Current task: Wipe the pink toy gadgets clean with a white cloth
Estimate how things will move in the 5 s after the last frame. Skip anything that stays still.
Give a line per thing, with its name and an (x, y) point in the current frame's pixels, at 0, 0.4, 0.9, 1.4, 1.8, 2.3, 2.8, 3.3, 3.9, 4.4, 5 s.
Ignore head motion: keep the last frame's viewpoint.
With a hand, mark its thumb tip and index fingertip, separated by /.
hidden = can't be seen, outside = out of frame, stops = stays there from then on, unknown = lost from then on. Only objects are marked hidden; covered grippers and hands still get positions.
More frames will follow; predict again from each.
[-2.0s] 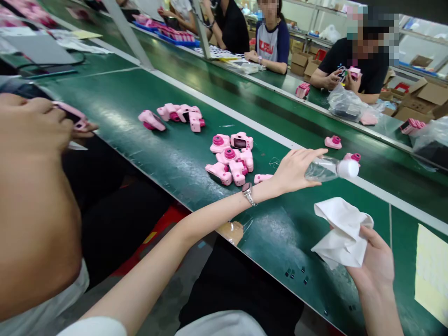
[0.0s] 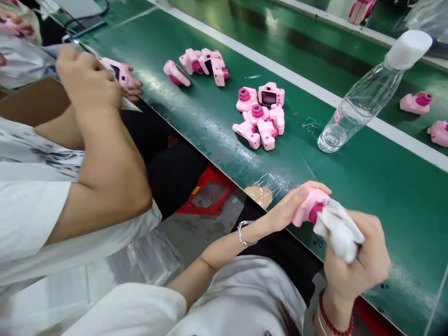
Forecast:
white cloth: (339, 230) (330, 231) (343, 210) (365, 232) (371, 224) (356, 216) (343, 208) (365, 233) (379, 238) (357, 243) (342, 230)
pink toy camera: (311, 207) (310, 181) (322, 189) (322, 195) (315, 207) (316, 214) (323, 219) (319, 213) (317, 220) (315, 200) (317, 214)
left hand: (307, 183)/(330, 196) (291, 150)/(322, 169) (311, 171)/(338, 180) (310, 174)/(335, 189) (307, 187)/(328, 193) (307, 197)/(324, 204) (316, 229)/(340, 178) (315, 239)/(334, 171) (313, 242)/(343, 189) (321, 215)/(328, 178) (321, 181)/(322, 195)
right hand: (329, 219)/(333, 213) (330, 226)/(326, 220) (337, 200)/(342, 196) (340, 210)/(340, 203) (359, 216)/(366, 215) unknown

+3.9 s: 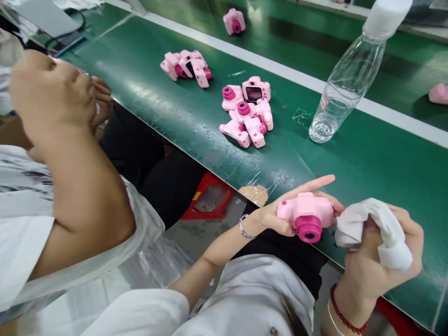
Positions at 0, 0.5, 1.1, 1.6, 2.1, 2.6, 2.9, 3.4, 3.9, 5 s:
white cloth: (374, 227) (352, 234) (336, 222) (294, 230) (300, 220) (343, 213) (344, 210) (328, 196) (297, 217) hidden
pink toy camera: (306, 215) (303, 194) (304, 208) (290, 192) (301, 193) (312, 194) (303, 199) (298, 197) (302, 193) hidden
left hand: (304, 238)/(336, 179) (311, 209)/(320, 169) (311, 173)/(315, 187) (295, 168)/(295, 177) unknown
right hand: (356, 215)/(365, 209) (335, 218)/(344, 206) (327, 215)/(323, 206) (302, 222)/(294, 214) (301, 214)/(293, 206) (336, 206)/(334, 196) (335, 203)/(338, 192) (326, 195)/(324, 187) (302, 232)/(286, 207) unknown

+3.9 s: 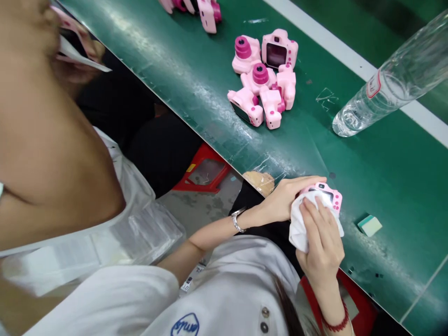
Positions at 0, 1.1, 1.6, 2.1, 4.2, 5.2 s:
white cloth: (308, 219) hidden outside (394, 215) (319, 234) (398, 218)
pink toy camera: (325, 198) hidden outside outside stops
pink toy camera: (245, 106) (245, 106) (253, 105) (277, 158) (335, 193) (313, 211)
left hand: (317, 202)/(328, 183) (324, 204)/(324, 136) (271, 113)/(246, 74) (262, 134)/(300, 138) (316, 168)/(359, 192) (316, 195)/(332, 204)

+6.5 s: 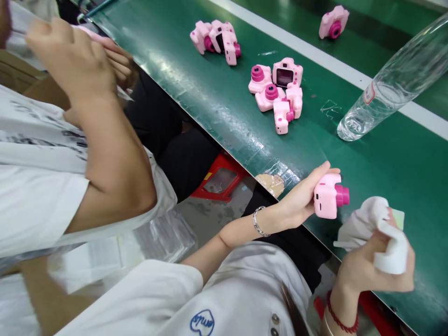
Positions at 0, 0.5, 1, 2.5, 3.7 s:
white cloth: (374, 231) hidden hidden (349, 212) (361, 220)
pink toy camera: (329, 196) (319, 196) (329, 203) (328, 205) (334, 212)
left hand: (329, 162)/(341, 172) (332, 172)/(353, 178) (340, 179)/(348, 185) (331, 221)/(339, 187) (337, 229)/(341, 182)

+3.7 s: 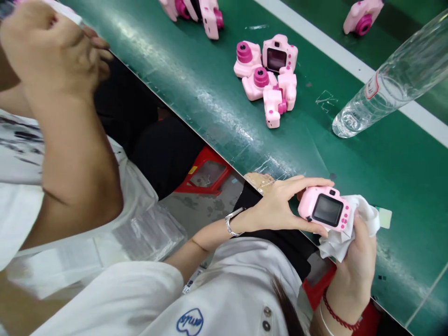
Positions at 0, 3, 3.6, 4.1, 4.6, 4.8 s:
white cloth: (354, 224) hidden (368, 204) (377, 244) (364, 228) (329, 207)
pink toy camera: (326, 209) outside outside outside hidden hidden
pink toy camera: (273, 107) (277, 114) (319, 211) (333, 203) (330, 186) (353, 192)
left hand: (332, 238)/(337, 188) (289, 142)/(288, 106) (311, 196)/(330, 179) (322, 180)/(334, 175) (305, 152)/(336, 173) (326, 168)/(351, 188)

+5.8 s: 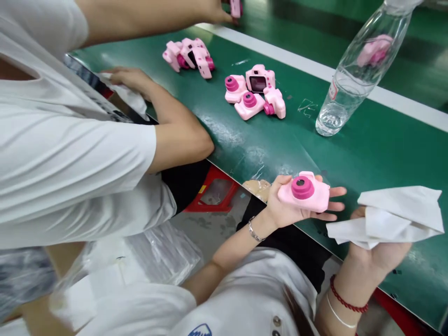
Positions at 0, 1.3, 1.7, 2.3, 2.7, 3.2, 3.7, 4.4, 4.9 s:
white cloth: (392, 216) (341, 223) (346, 219) (353, 212) (348, 212) (367, 203) (313, 191) (307, 202) (343, 211)
pink toy camera: (304, 192) (303, 187) (315, 193) (316, 184) (315, 193) (310, 193) (301, 195) (306, 187) (311, 197)
left hand: (294, 176)/(319, 184) (315, 183)/(319, 161) (313, 163)/(321, 165) (323, 179)/(303, 153) (325, 208)/(320, 171) (314, 215)/(313, 175) (313, 213)/(311, 184) (304, 202)/(312, 183) (315, 217)/(314, 175)
right hand: (409, 203)/(391, 194) (330, 216)/(332, 208) unknown

